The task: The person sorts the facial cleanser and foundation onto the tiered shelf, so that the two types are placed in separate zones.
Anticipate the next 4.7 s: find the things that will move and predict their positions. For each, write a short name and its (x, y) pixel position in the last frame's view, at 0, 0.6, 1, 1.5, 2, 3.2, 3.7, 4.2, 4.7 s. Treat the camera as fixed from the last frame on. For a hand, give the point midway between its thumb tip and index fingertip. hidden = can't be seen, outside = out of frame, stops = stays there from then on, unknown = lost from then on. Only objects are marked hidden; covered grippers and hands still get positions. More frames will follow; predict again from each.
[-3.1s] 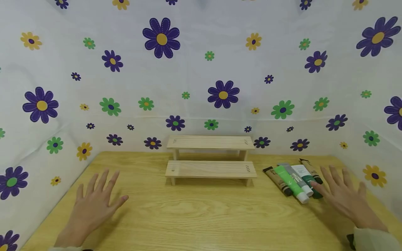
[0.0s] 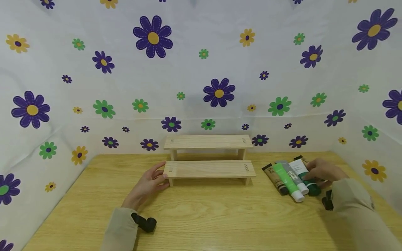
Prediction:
white and dark green cleanser tube: hidden (306, 165) (299, 154) (285, 139) (264, 129) (205, 121) (184, 124) (177, 126) (177, 127)

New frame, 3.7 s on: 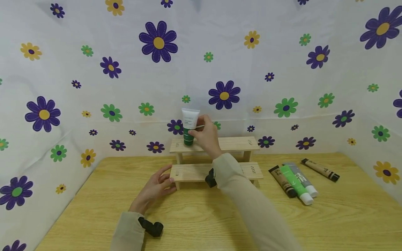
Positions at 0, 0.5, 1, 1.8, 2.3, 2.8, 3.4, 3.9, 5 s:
gray cleanser tube: (303, 179) (303, 179) (303, 179) (303, 179) (303, 179) (303, 179) (302, 186) hidden (299, 156)
right hand: (194, 126) (188, 127) (213, 131) (273, 141) (295, 153) (304, 166) (304, 177) unknown

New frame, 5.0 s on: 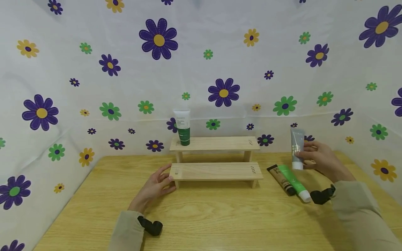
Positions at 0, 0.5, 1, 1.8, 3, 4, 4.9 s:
gray cleanser tube: (297, 148) (288, 139) (271, 128) (233, 123) (216, 125) stops
right hand: (297, 148) (286, 137) (270, 129) (234, 126) (220, 126) (262, 136) (284, 160)

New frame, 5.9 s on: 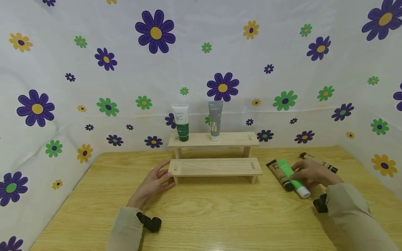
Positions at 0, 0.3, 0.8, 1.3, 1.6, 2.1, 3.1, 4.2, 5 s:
bright green cleanser tube: (292, 177) (293, 177) (292, 167) (284, 141) (277, 128) (267, 121) (249, 118) stops
right hand: (290, 171) (291, 171) (291, 161) (284, 138) (277, 128) (267, 120) (250, 118) (265, 132) (282, 159)

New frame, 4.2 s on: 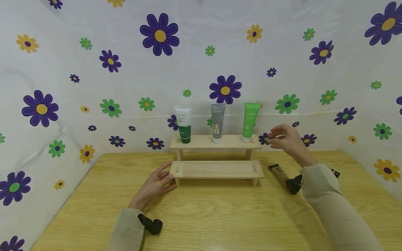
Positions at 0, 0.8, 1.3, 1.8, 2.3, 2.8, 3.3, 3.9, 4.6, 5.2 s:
tan foundation tube with black cap: (281, 176) (281, 176) (281, 176) (281, 178) (280, 171) (272, 163) (260, 155) (238, 151) (215, 150) (201, 151)
right hand: (267, 135) (284, 162) (284, 167) (281, 172) (279, 167) (272, 159) (260, 153) (238, 150) (216, 149) (204, 153)

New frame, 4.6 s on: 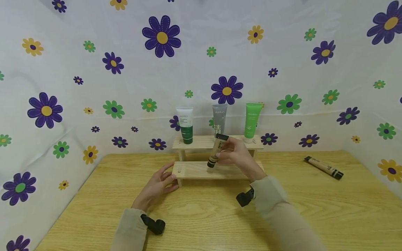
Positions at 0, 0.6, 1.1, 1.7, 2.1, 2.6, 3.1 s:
tan foundation tube with black cap: (217, 150) (203, 152) (191, 155) stops
right hand: (218, 150) (206, 153) (194, 155) (196, 156) (214, 154) (239, 154) (260, 152)

